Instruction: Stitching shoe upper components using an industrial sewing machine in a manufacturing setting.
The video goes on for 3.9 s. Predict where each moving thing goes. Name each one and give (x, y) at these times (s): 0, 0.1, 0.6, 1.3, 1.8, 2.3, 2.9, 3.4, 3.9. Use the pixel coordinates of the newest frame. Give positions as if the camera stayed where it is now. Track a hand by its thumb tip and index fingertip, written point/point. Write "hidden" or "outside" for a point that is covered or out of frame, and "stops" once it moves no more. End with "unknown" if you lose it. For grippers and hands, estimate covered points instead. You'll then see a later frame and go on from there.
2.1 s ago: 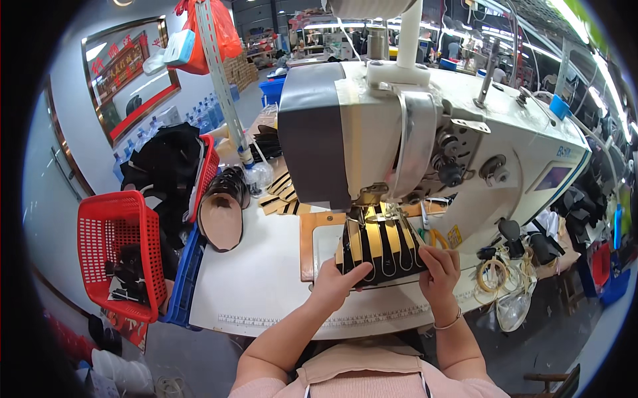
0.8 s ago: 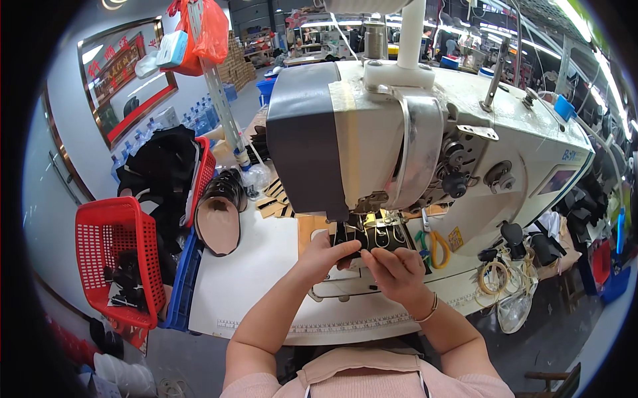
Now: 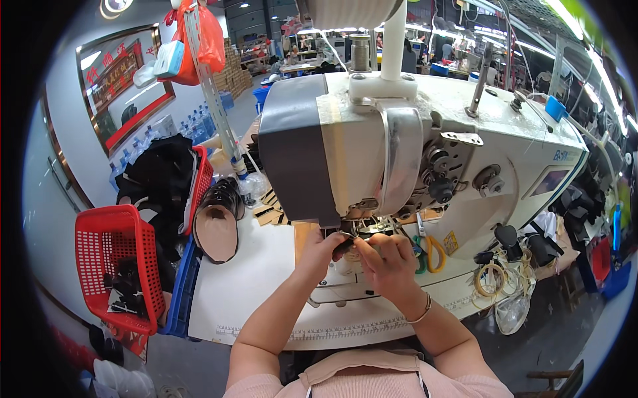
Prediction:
black and tan striped shoe upper: (365, 231) (365, 231) (360, 231) (316, 235) (309, 240) (324, 247) (342, 241) (342, 243) (329, 249)
small metal thread snips: (418, 250) (418, 251) (404, 271) (386, 295) (401, 299) (424, 231) (391, 224) hidden hidden
left hand: (344, 235)/(346, 233) (345, 235)/(347, 236) (343, 234)/(341, 237) (336, 234)/(334, 229) (338, 238)/(332, 231) (356, 288)/(346, 275) (334, 244)/(353, 233) (336, 246)/(355, 234) (339, 250)/(358, 236)
right hand: (367, 251)/(362, 243) (367, 252)/(364, 243) (381, 273)/(380, 267) (374, 284)/(373, 278) (392, 293)/(392, 285) (402, 229)/(394, 220) (384, 246)/(389, 244) stops

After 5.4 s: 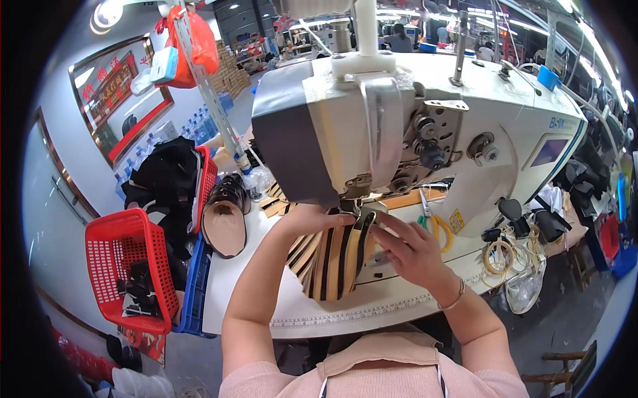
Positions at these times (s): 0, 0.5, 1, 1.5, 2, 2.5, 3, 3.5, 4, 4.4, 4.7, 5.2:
black and tan striped shoe upper: (331, 257) (323, 274) (330, 279) (328, 272) (327, 275) (342, 271) (339, 271) (349, 274) (345, 270) (347, 258) (349, 257) (345, 248)
small metal thread snips: (383, 257) (370, 251) hidden hidden hidden (406, 232) (404, 242) (399, 251) (395, 243) (400, 260) (414, 277) (402, 260)
left hand: (350, 220)/(350, 194) (351, 225)/(351, 206) (352, 224)/(354, 212) (359, 224)/(358, 213) (360, 223)/(359, 216) (353, 223)/(353, 214) (349, 221)/(349, 210) (354, 226)/(350, 211) (350, 223)/(347, 204) (367, 301)/(347, 242) (367, 307)/(378, 300) (357, 286)/(367, 280)
right hand: (389, 246)/(380, 229) (384, 238)/(370, 229) (386, 228)/(372, 221) (403, 257)/(400, 244) (407, 287)/(402, 281) (408, 221)/(402, 209) (387, 237)/(388, 226) (380, 264)/(371, 253) (376, 253)/(368, 242) (378, 274)/(374, 263) (391, 289)/(388, 287) (380, 270)/(379, 268)

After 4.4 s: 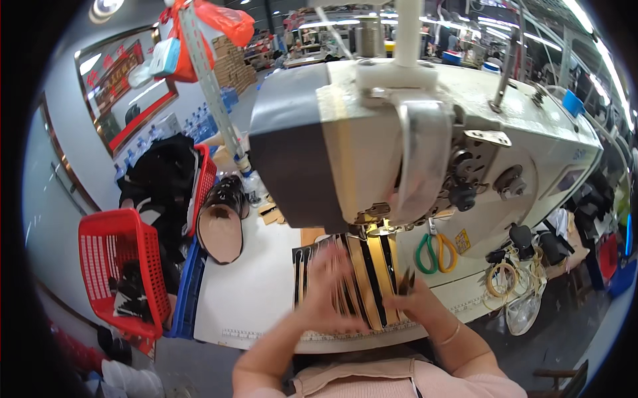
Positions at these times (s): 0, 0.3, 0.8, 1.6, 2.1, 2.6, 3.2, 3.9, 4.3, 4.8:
black and tan striped shoe upper: (351, 281) (353, 278) (350, 269) (338, 247) (328, 265) (355, 288) (405, 285) (411, 269) (390, 263) (402, 280)
small metal thread snips: (407, 284) (419, 302) (408, 284) (409, 272) (385, 285) (412, 255) (443, 217) hidden hidden (405, 344)
left hand: (369, 327)/(353, 265) (369, 331)/(380, 325) (360, 308)/(371, 304) (344, 255)/(359, 250) (336, 193)/(334, 181) (321, 243)/(316, 239) (365, 242)/(358, 253) (367, 255)/(363, 263) (373, 309)/(372, 301) (373, 322)/(366, 322)
right hand: (383, 297)/(379, 285) (395, 313)/(391, 310) (385, 293)/(384, 291) (389, 275)/(393, 279) (368, 284)/(370, 276) (392, 277)/(391, 265) (437, 231)/(429, 224) (429, 215)/(426, 214) (465, 265)/(462, 266) (426, 309)/(409, 311)

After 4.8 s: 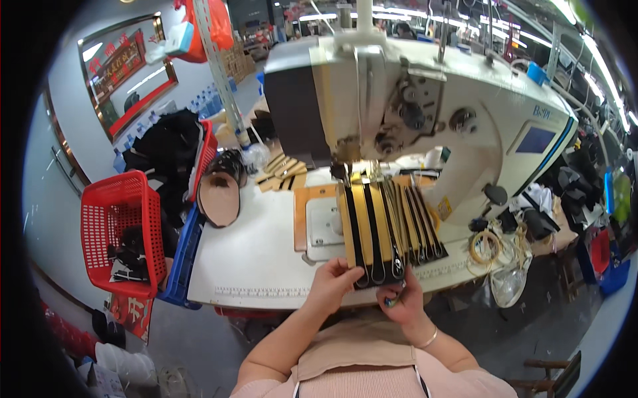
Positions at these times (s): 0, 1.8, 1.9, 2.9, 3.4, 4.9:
black and tan striped shoe upper: (387, 231) (368, 191) (368, 191) (371, 190) (366, 184) (303, 194)
small metal thread snips: (392, 298) (373, 234) (373, 234) (405, 210) hidden (395, 222)
left hand: (360, 269)/(353, 269) (346, 204)/(344, 213) (346, 204)/(344, 213) (346, 193)/(344, 198) (341, 187)/(345, 188) (337, 187)/(341, 199)
right hand: (411, 263)/(395, 264) (380, 219)/(373, 205) (379, 219)/(372, 205) (412, 206)/(399, 188) (409, 195)/(399, 180) (379, 210)/(380, 201)

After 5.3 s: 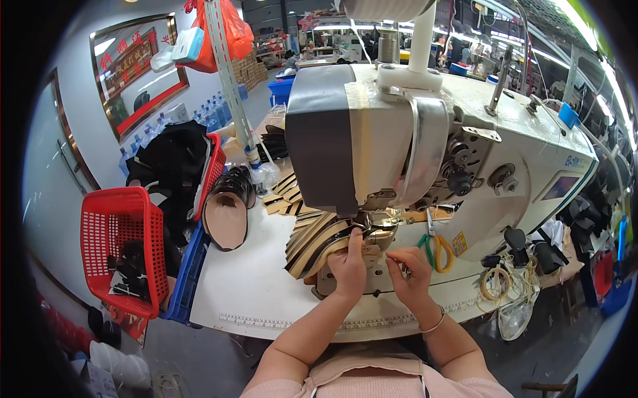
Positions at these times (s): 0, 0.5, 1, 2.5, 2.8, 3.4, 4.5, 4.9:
black and tan striped shoe upper: (321, 244) (326, 268) (323, 273) (338, 278) (334, 266) (332, 255) (333, 214) (270, 212)
small metal thread snips: (405, 271) (375, 253) (385, 249) (393, 248) (390, 248) (388, 251) (395, 251) (405, 283)
left hand: (355, 230)/(362, 243) (315, 287)/(320, 276) (298, 309)/(318, 289) (320, 333)/(311, 307) (319, 325)/(311, 297) (312, 296)/(309, 275) (312, 224)/(318, 213) (316, 220)/(313, 209)
right hand: (390, 261)/(391, 254) (355, 248)/(354, 260) (367, 246)/(366, 258) (377, 250)/(374, 259) (376, 247)/(373, 255) (373, 246)/(371, 253) (376, 252)/(370, 257) (405, 305)/(407, 301)

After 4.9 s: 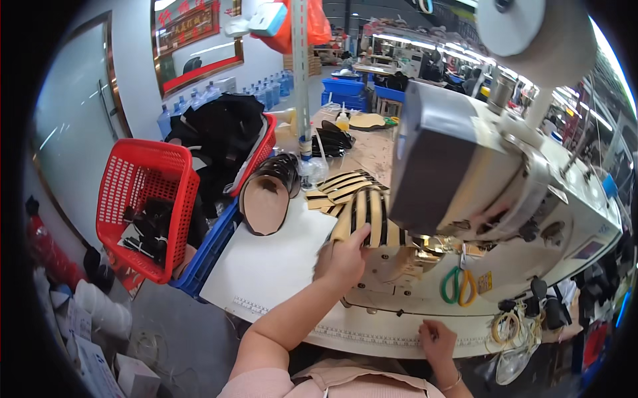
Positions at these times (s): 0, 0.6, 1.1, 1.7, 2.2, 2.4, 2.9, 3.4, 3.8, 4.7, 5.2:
black and tan striped shoe upper: (367, 217) (365, 178) (359, 190) (359, 190) (359, 190) (359, 190) (359, 190) (359, 190) (359, 190) (359, 190) hidden
small metal thread snips: (427, 307) (424, 343) (433, 313) (434, 325) stops
glossy black shoe upper with tan lining: hidden hidden (270, 193) (338, 327) (408, 322) (403, 299) (406, 271) (411, 281) stops
glossy black shoe upper with tan lining: (265, 201) (265, 201) (275, 210) (310, 241) stops
left hand: (363, 228)/(360, 216) (368, 192)/(357, 183) (261, 202)/(261, 198) (305, 312)/(321, 299) (402, 317)/(408, 308) (406, 299)/(414, 289) (411, 253)/(411, 254) (406, 247)/(405, 244) (404, 249)/(403, 245) (406, 251)/(404, 247) (403, 247)/(406, 245)
right hand: (421, 329)/(423, 325) (424, 339)/(423, 333) (416, 330)/(428, 314) (396, 322)/(401, 290) (470, 260)/(463, 248) (477, 248)/(465, 241) (445, 249)/(446, 236) (426, 245)/(429, 249) (436, 247)/(440, 238) (426, 261)/(429, 246) (443, 331)/(444, 321)

